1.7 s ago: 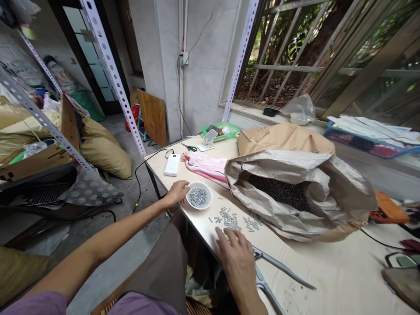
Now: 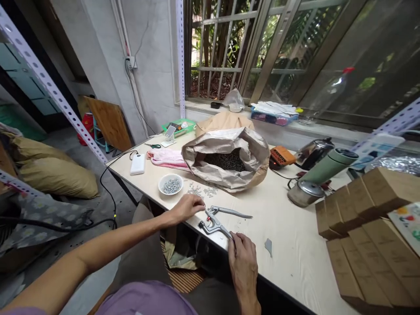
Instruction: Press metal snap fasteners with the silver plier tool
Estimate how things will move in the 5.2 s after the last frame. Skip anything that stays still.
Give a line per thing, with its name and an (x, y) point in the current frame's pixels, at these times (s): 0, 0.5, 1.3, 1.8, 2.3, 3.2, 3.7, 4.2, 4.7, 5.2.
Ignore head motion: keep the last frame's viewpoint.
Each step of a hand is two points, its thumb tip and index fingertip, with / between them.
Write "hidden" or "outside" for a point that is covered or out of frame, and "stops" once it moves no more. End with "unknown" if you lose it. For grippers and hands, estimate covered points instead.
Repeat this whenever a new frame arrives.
left hand: (202, 205)/(202, 207) (205, 220)/(204, 223) (203, 224)/(199, 225) (206, 227)/(202, 227) (206, 227)/(202, 225) (207, 218)/(204, 220) unknown
right hand: (230, 239)/(229, 230) (230, 240)/(230, 230) (230, 242)/(229, 231) (230, 242)/(228, 228) (227, 240)/(229, 211) (234, 238)/(232, 225) unknown

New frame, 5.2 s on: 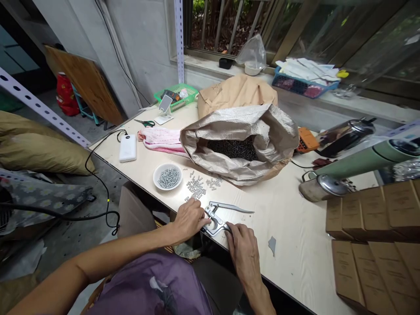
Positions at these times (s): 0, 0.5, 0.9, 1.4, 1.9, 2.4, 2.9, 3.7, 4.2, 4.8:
silver snap plier tool: (218, 219) (220, 217) (228, 214) (226, 212) (223, 215) (221, 216) (221, 216) (221, 219) stops
left hand: (207, 219)/(200, 219) (206, 213)/(203, 218) (191, 182)/(191, 182) (174, 168)/(174, 169) (196, 199)/(197, 200) (210, 214)/(208, 217) (206, 217)/(204, 219) (210, 222)/(205, 224) stops
right hand: (228, 231)/(226, 222) (228, 230)/(227, 223) (232, 230)/(234, 220) (232, 229)/(233, 219) (229, 229)/(230, 219) (231, 231)/(230, 220) (229, 230)/(228, 221) (230, 230)/(227, 222) (228, 232)/(226, 221) (233, 238)/(236, 206)

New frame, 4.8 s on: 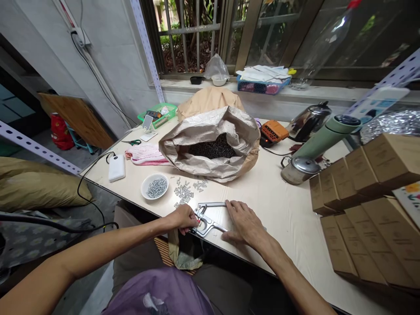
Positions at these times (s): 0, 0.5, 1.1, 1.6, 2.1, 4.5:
silver snap plier tool: (209, 220) (211, 219) (219, 218) (218, 220) (218, 219) hidden
left hand: (198, 225)/(194, 227) (208, 223)/(204, 219) (220, 231)/(221, 212) (218, 229)/(219, 215) (220, 228)/(216, 223) (158, 182)/(160, 185)
right hand: (225, 235)/(224, 202) (227, 228)/(224, 211) (230, 234)/(226, 211) (228, 229)/(225, 214) (230, 226)/(228, 230) unknown

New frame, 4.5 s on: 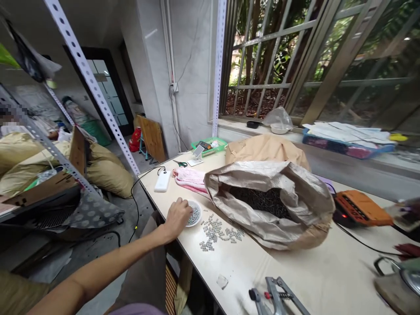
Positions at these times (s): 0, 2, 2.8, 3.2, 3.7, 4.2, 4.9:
silver snap plier tool: hidden (246, 300) (247, 305) (246, 307) (247, 307) (245, 307) (244, 309)
left hand: (191, 213)/(191, 216) (194, 209)/(195, 212) (232, 292)/(230, 294) (229, 297)/(226, 301) (226, 301)/(223, 304) (222, 297)/(221, 304) (221, 296)/(220, 304)

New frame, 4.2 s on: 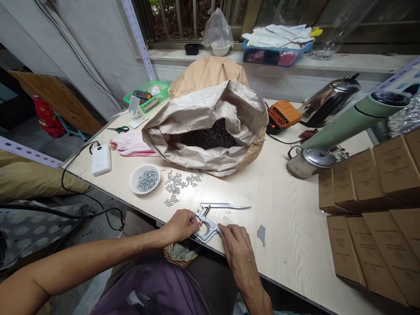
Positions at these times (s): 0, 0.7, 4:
right hand: (223, 234)/(217, 225) (228, 234)/(228, 205) unknown

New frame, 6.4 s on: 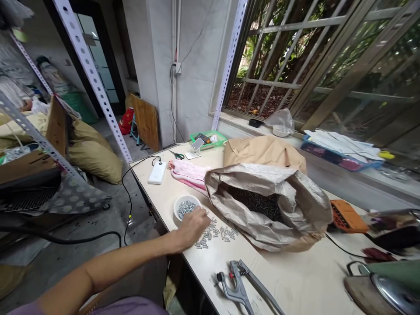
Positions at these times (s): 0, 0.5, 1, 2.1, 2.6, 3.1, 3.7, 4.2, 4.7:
silver snap plier tool: hidden hidden (228, 279) (229, 286) (230, 286) (230, 287) (229, 287) (227, 285) (229, 288)
left hand: (203, 218)/(205, 227) (193, 216)/(192, 219) (197, 217)/(198, 219) (214, 271)/(213, 272) (211, 274)/(210, 279) (211, 283)/(209, 284) (212, 289)/(210, 288) stops

